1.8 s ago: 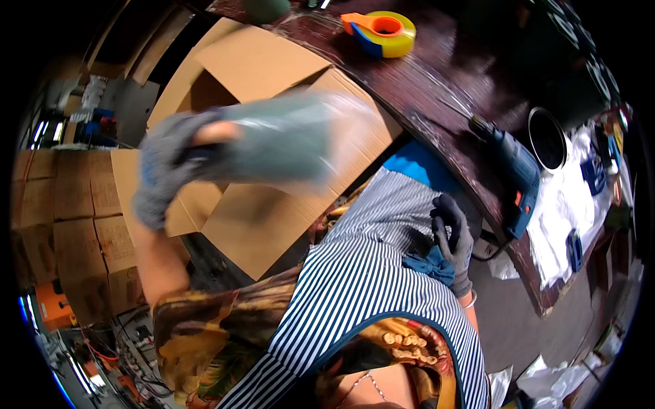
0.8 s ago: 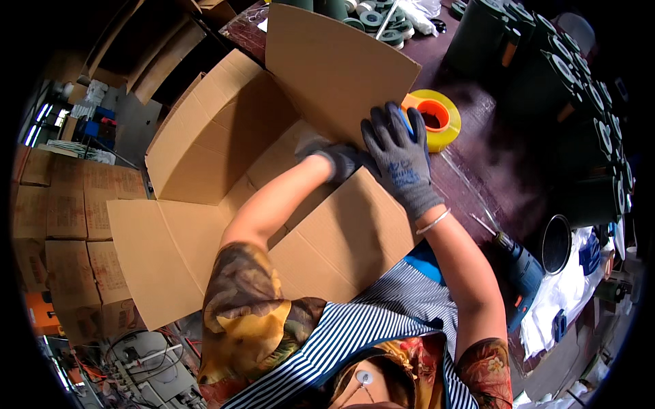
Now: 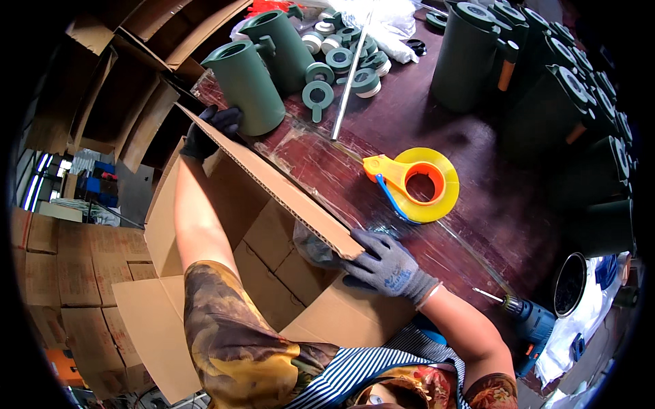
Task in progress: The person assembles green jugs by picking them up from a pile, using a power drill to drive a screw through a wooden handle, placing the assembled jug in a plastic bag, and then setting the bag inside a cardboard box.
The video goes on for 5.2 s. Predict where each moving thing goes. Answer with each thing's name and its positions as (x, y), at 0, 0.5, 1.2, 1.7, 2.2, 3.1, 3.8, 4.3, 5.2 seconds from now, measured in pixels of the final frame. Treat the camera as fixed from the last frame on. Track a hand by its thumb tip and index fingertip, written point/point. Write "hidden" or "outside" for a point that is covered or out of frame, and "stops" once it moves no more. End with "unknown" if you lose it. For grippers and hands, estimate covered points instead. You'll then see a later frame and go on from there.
green jug with wooden handle: (598, 227) (598, 227) (598, 227) (598, 227) (600, 217) (450, 350) (459, 358) stops
blue power drill: (534, 321) (534, 321) (534, 321) (534, 321) (527, 323) (527, 348) (524, 350) (525, 354) (527, 355)
open cardboard box: (271, 256) (276, 249) (270, 271) (284, 268) (298, 303) stops
green jug without a lid: (246, 87) (243, 79) (222, 77) stops
left hand: (211, 109)/(228, 104) (217, 106)/(237, 104) (340, 186)/(329, 152) (330, 166)/(330, 140) unknown
right hand: (357, 277)/(343, 264) (353, 280)/(349, 263) (364, 258)/(346, 234) (507, 359)/(536, 348) (506, 360)/(541, 348) (504, 377)/(535, 365) (502, 379)/(533, 366) (503, 389)/(524, 374) (503, 388)/(525, 375)

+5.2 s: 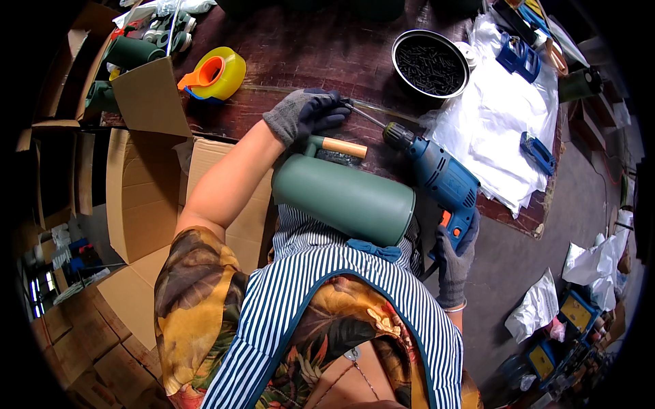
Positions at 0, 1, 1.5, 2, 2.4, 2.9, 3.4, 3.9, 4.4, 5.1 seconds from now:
green jug with wooden handle: (343, 198) (342, 206) (344, 208) (343, 212) (342, 214) (343, 216) (323, 205) (349, 174) (343, 180) (343, 180)
blue power drill: (445, 176) (472, 208) (472, 202) (458, 189) (457, 188) (457, 188) (448, 181) (443, 174) stops
clear plastic bag: hidden hidden hidden hidden hidden hidden hidden (490, 130) (476, 101) (412, 84)
small black screw: (345, 104) (365, 161) (362, 165) hidden hidden hidden hidden hidden hidden hidden
left hand: (336, 102)/(343, 100) (333, 163)/(342, 135) (327, 161)/(334, 144) (325, 160)/(332, 144) (324, 160)/(332, 144) (326, 159)/(333, 142) (314, 182)/(333, 159) (400, 211)/(402, 208) (479, 101)/(478, 90) (391, 55)/(404, 51)
right hand: (442, 229)/(471, 209) (498, 242)/(486, 240) (499, 236)/(487, 235) (491, 202)/(464, 210) (489, 197)/(461, 211) (487, 207)/(458, 212) (468, 213)/(447, 206) (493, 139)/(505, 132) (515, 83)/(511, 75) (470, 138)/(463, 122)

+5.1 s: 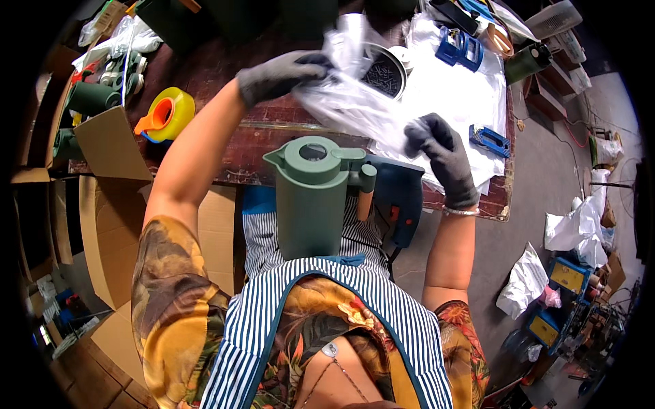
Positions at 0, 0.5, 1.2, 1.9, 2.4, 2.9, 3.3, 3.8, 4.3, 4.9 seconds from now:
green jug with wooden handle: (311, 199) (311, 199) (288, 210) (138, 213) (141, 206) (145, 199) stops
blue power drill: (397, 186) (397, 186) (397, 186) (397, 186) (403, 182) (416, 214) (395, 188) (397, 189) (398, 189) (406, 196)
clear plastic bag: (353, 97) (255, 140) (284, 220) (138, 213) (142, 206) (145, 199) stops
small black screw: (302, 139) (302, 139) (302, 139) (302, 139) (302, 139) (288, 139) (274, 157) (276, 153) (280, 150) hidden
left hand: (327, 74)/(340, 68) (223, 181)/(218, 173) (284, 172)/(295, 128) (132, 205)/(131, 198) (173, 158)/(168, 143) (290, 136)/(278, 125) (268, 147)/(275, 140) (270, 146)/(274, 135) (277, 147)/(282, 129) outside
right hand: (414, 142)/(406, 127) (319, 193)/(317, 175) (340, 278)/(332, 264) (351, 236)/(345, 217) (403, 218)/(440, 185) (418, 243)/(422, 228) (419, 212)/(411, 205) (419, 215)/(412, 210) (417, 218)/(411, 209) (428, 222)/(422, 210)

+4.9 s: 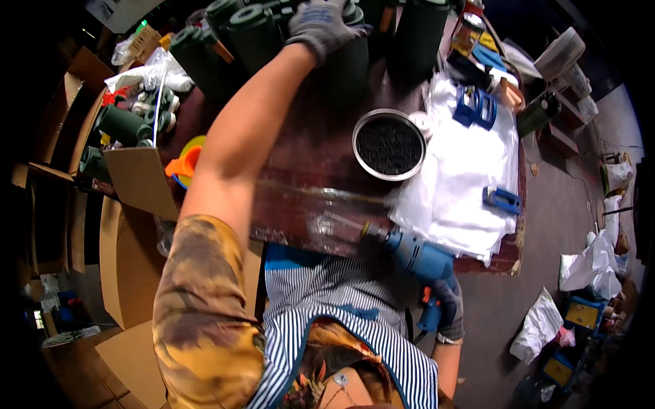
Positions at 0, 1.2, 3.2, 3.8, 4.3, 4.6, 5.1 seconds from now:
green jug with wooden handle: (343, 59) (315, 282) (320, 294) (320, 293) (317, 291) (306, 287) (319, 251)
blue power drill: (421, 257) (438, 266) (419, 250) (417, 247) (418, 256) (415, 246) (399, 227)
left hand: (365, 32)/outside (299, 243)/(306, 223) (302, 241)/(309, 225) (300, 240)/(308, 224) (304, 247)/(310, 223) (301, 272)/(314, 249) (375, 288)/(391, 281)
right hand: (440, 282)/(435, 270) (469, 282)/(454, 283) (452, 262)/(438, 266) (447, 259)/(436, 261) (445, 275)/(435, 260) (440, 263)/(429, 253) (488, 204)/(495, 198)

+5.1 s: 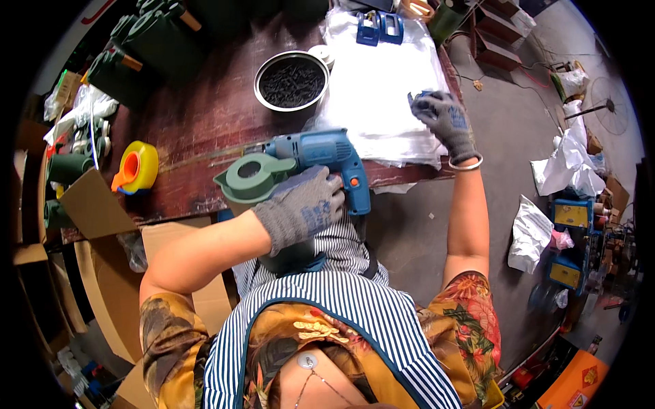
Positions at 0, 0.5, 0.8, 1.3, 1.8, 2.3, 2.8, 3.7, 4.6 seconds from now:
green jug with wooden handle: (266, 210) (272, 217) (272, 217) (272, 217) (272, 217) (272, 217) (268, 229) (138, 246) (119, 252)
green jug with wooden handle: (169, 49) (169, 49) (169, 49) (169, 49) (169, 49) (169, 49) (169, 49) (169, 49) (189, 194)
blue power drill: (325, 151) (325, 151) (325, 151) (325, 151) (325, 151) (325, 151) (325, 151) (325, 151) (352, 157)
clear plastic bag: (384, 97) (384, 97) (384, 97) (369, 90) (298, 79) (240, 192) (258, 242) (138, 246) (119, 252)
blue stapler: (422, 104) (431, 106) (430, 84) stops
left hand: (321, 220)/(336, 209) (367, 156)/(390, 136) (366, 154)/(387, 139) (334, 80)/(324, 81) (266, 59)/(281, 52) (237, 251)/(232, 241) (244, 221)/(249, 189) (126, 240)/(120, 237) (122, 185)/(130, 166)
right hand: (417, 108)/(423, 100) (437, 114)/(429, 88) (434, 93)/(431, 70) (388, 59)/(381, 57) (342, 101)/(331, 94) (315, 225)/(309, 210) (336, 268)/(331, 259) (361, 184)/(367, 164) (367, 202)/(392, 179)

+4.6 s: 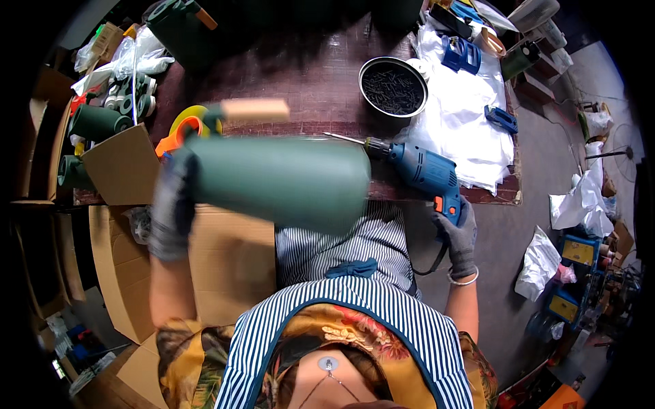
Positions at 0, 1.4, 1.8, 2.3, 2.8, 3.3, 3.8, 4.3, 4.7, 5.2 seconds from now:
green jug with wooden handle: (274, 179) (348, 230) (348, 230) (348, 230) (348, 230) (343, 228) (340, 227) (340, 227) (340, 227) (338, 235)
blue power drill: (425, 171) (427, 184) (430, 191) (431, 191) (434, 191) (455, 200) (440, 191) (438, 192) (438, 192) (451, 198)
small black screw: hidden hidden (325, 144) (330, 144) (326, 144) (347, 191) hidden hidden hidden hidden
left hand: (191, 152)/(197, 132) (321, 104)/(323, 90) (322, 144)/(325, 138) (330, 139)/(330, 129) (320, 165)/(314, 139) (318, 196)/(324, 171) (316, 195)/(322, 175) (315, 197)/(322, 180) (314, 197)/(321, 180) (311, 211)/(310, 186)
right hand: (434, 215)/(455, 197) (437, 230)/(448, 211) (443, 232)/(446, 220) (443, 234)/(447, 221) (466, 216)/(446, 216) (489, 210)/(472, 221) (473, 199)/(452, 214) (472, 196)/(449, 215) (470, 197)/(447, 215) (474, 208)/(451, 212)

